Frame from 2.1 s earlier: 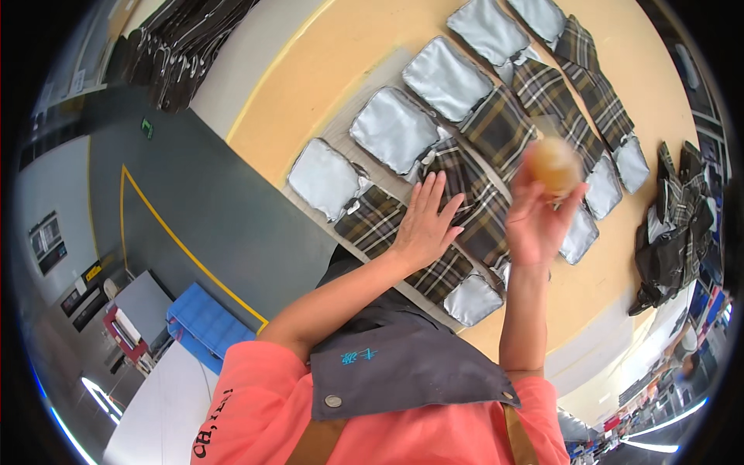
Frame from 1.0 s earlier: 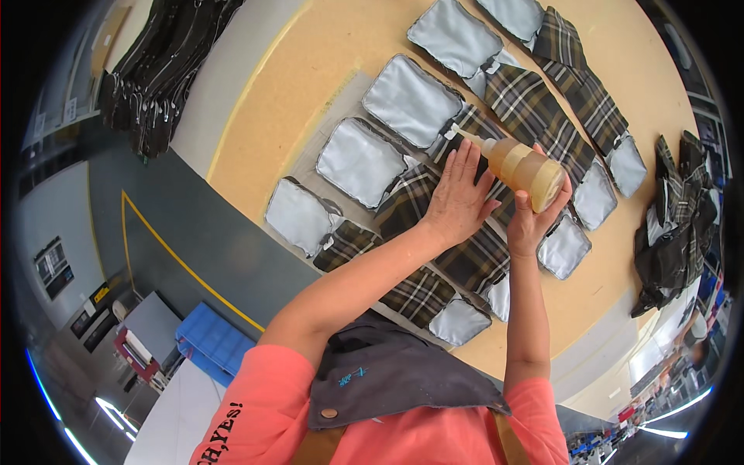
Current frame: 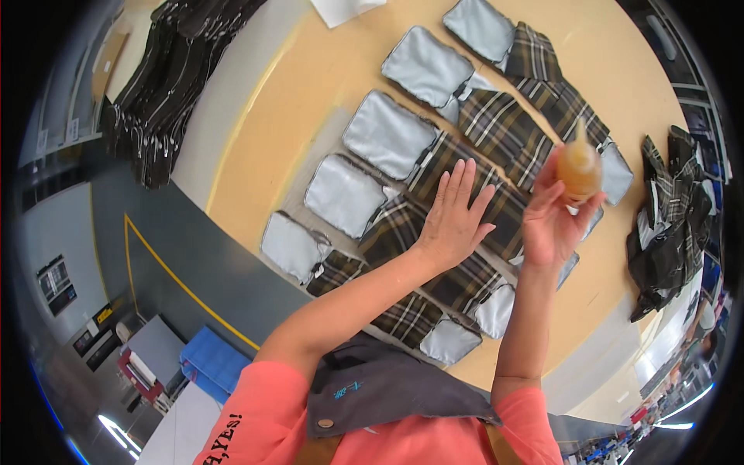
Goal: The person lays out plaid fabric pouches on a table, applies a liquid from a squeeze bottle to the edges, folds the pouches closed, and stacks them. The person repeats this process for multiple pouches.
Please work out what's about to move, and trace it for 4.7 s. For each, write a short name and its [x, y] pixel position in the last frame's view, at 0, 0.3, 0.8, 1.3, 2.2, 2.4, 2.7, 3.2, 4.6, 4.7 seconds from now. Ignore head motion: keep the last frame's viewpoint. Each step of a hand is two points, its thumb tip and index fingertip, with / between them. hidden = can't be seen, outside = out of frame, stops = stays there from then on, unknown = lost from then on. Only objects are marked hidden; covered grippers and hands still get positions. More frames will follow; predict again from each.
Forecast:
squeeze bottle of amber liquid: [579, 170] [619, 145] [551, 97] [543, 91] [659, 122] [658, 134] [667, 147] [660, 111] [651, 102] [641, 93]
plaid fabric pouch: [556, 95] [556, 95] [556, 95] [556, 95] [556, 95] [561, 101] [558, 93] [562, 93] [582, 90] [582, 90]
left hand: [490, 226]/[491, 184] [512, 159]/[505, 116] [501, 239]/[502, 200] [485, 276]/[487, 241] [544, 82]/[539, 39] [531, 84]/[535, 65] [537, 65]/[536, 60] [543, 119]/[551, 97] [540, 108]/[535, 93] [541, 110]/[536, 94]
right hand: [604, 200]/[582, 159] [628, 194]/[613, 156] [536, 136]/[567, 120] [530, 140]/[567, 120] [662, 194]/[647, 152] [661, 205]/[647, 163] [658, 212]/[649, 175] [648, 170]/[638, 142] [647, 156]/[636, 130] [631, 137]/[626, 120]

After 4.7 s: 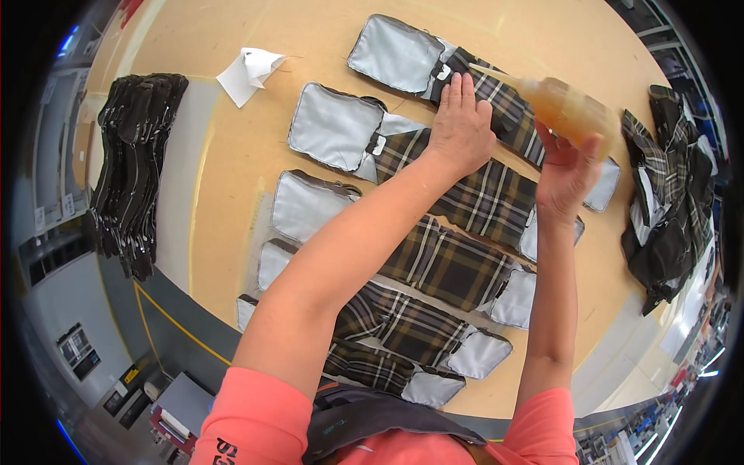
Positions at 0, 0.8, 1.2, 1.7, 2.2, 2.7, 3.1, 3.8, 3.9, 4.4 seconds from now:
squeeze bottle of amber liquid: [566, 112] [521, 99] [525, 96] [602, 129] [561, 381] [554, 391] stops
plaid fabric pouch: [500, 105] [500, 105] [500, 105] [500, 105] [511, 109] [530, 122] [500, 105] [506, 111] stops
left hand: [486, 125]/[476, 108] [489, 132]/[484, 108] [488, 130]/[484, 104] [487, 127]/[482, 106] [388, 57]/[377, 55] [414, 140]/[415, 112] outside [458, 226]/[458, 201] [452, 196]/[451, 176] [314, 129]/[325, 126]
right hand: [598, 135]/[589, 110] [534, 110]/[551, 97] [534, 106]/[552, 93] [631, 166]/[607, 134] [576, 368]/[580, 364] [599, 315]/[616, 305] [509, 125]/[519, 124] [563, 202]/[567, 201] [500, 200]/[512, 196] [570, 225]/[566, 216]

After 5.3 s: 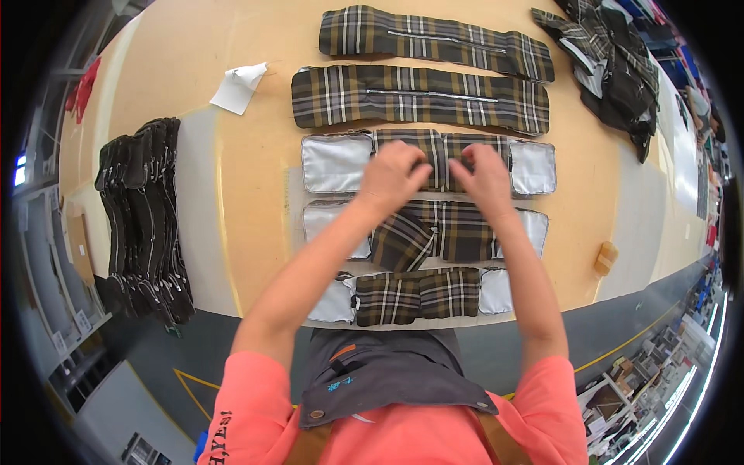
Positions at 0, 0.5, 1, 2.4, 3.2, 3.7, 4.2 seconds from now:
left hand: [420, 164]/[412, 150] [389, 156]/[393, 149] [309, 147]/[305, 151] [312, 213]/[310, 207] [330, 234]/[324, 226] [401, 301]/[405, 287] [304, 281]/[301, 278]
right hand: [458, 161]/[472, 152] [496, 164]/[498, 161] [547, 162]/[547, 161] [543, 221]/[538, 215] [525, 245]/[533, 235] [435, 298]/[439, 293] [523, 277]/[523, 276]

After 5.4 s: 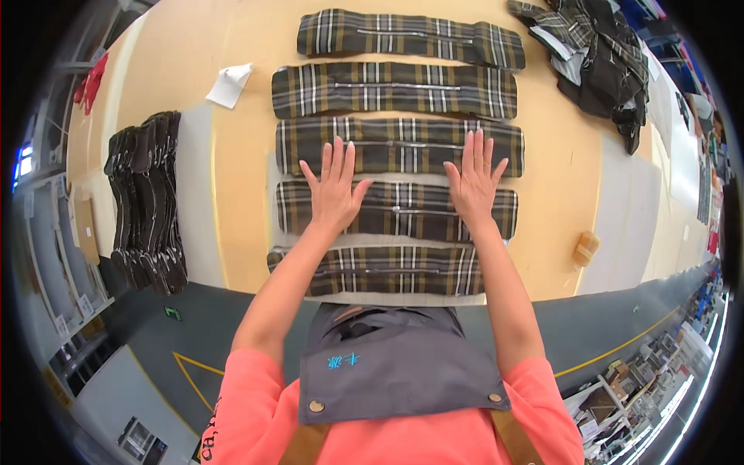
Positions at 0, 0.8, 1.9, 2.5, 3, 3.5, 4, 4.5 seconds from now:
plaid fabric pouch: [412, 37] [412, 37] [392, 66] [396, 75] [401, 138] [397, 210] [390, 216] [363, 277]
plaid fabric pouch: [395, 88] [395, 88] [398, 109] hidden hidden hidden hidden hidden
plaid fabric pouch: [401, 145] [401, 145] [401, 145] [401, 145] [404, 168] hidden hidden hidden
plaid fabric pouch: [401, 210] [401, 210] [401, 210] [401, 210] [401, 210] [401, 236] [398, 233] hidden
plaid fabric pouch: [389, 271] [389, 271] [389, 271] [389, 271] [389, 271] [389, 271] [389, 271] [377, 288]
left hand: [361, 185]/[343, 150] [362, 50]/[348, 22] [290, 77]/[276, 75] [277, 94]/[274, 93] [300, 138]/[293, 140] [291, 194]/[285, 187] [294, 201]/[289, 192] [291, 263]/[269, 248]
right hand: [445, 182]/[470, 154] [467, 47]/[485, 27] [528, 98]/[529, 96] [544, 107]/[541, 104] [522, 144]/[520, 141] [524, 208]/[524, 202] [524, 205]/[522, 201] [489, 259]/[495, 246]

